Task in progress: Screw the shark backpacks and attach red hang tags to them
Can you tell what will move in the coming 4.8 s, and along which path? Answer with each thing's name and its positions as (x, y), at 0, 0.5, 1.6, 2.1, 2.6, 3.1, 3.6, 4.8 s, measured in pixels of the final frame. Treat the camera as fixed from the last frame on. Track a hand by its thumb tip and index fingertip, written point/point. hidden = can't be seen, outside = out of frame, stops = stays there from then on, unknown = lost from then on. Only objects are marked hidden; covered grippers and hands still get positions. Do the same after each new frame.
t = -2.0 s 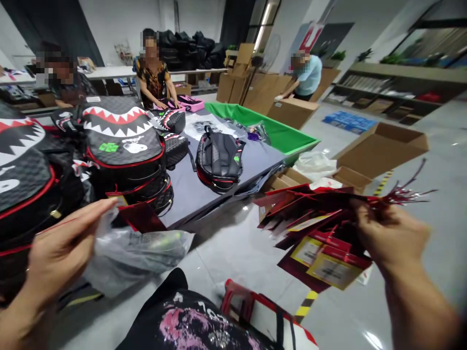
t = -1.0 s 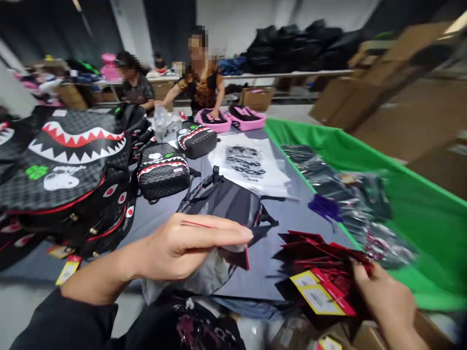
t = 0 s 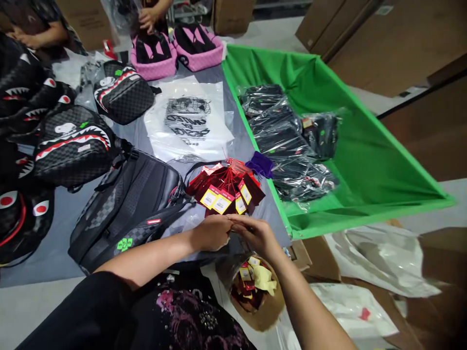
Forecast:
clear plastic bag of small parts: (201, 238) hidden (197, 235) (195, 219) stops
single red hang tag: (204, 235) (250, 215) hidden (204, 275) (168, 268) (135, 262) (114, 292) (132, 275)
black backpack with green clover on strap: (130, 212) (130, 212) (130, 212) (143, 203) (143, 201) (115, 196) (121, 196) (121, 196)
right hand: (236, 228)/(229, 222) (238, 190)/(236, 192) (215, 242)/(214, 233) (193, 224)/(199, 210) (141, 241)/(151, 236) (133, 242)/(139, 235) (117, 284)/(117, 287) (136, 253)/(137, 252)

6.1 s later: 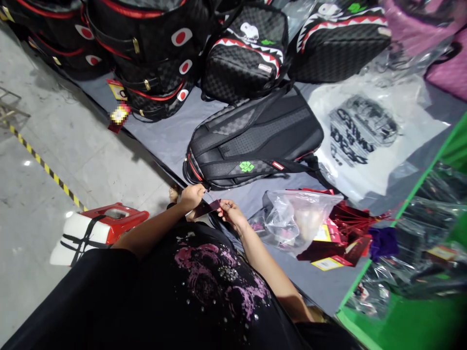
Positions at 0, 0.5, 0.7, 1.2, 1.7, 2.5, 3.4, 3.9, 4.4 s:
left hand: (203, 189)/(204, 192) (207, 191)/(212, 190) (199, 189)/(204, 190) (208, 184)/(205, 187) (209, 188)/(210, 189) (208, 195)/(209, 198) (209, 198)/(209, 201) (210, 195)/(210, 199) (208, 192)/(210, 197)
right hand: (218, 202)/(220, 202) (223, 197)/(222, 194) (221, 196)/(220, 194) (212, 191)/(210, 190) (216, 190)/(213, 191) (213, 194)/(211, 197) stops

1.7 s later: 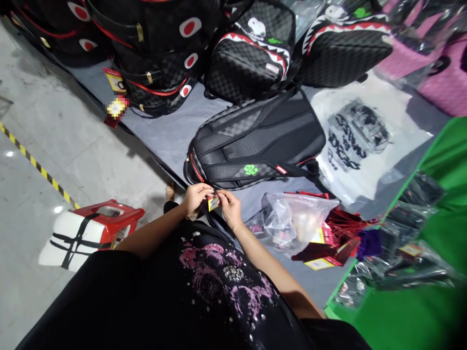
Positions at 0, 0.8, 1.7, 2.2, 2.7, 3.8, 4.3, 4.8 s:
left hand: (212, 190)/(213, 191) (211, 197)/(211, 200) (211, 200)/(211, 202) (212, 197)/(211, 201) stops

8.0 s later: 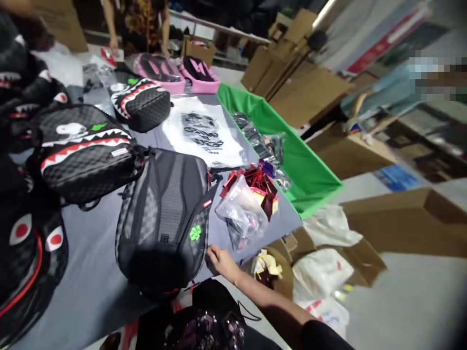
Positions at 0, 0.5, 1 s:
right hand: (210, 246)/(210, 253) (280, 219)/(274, 215) (242, 200)/(231, 192)

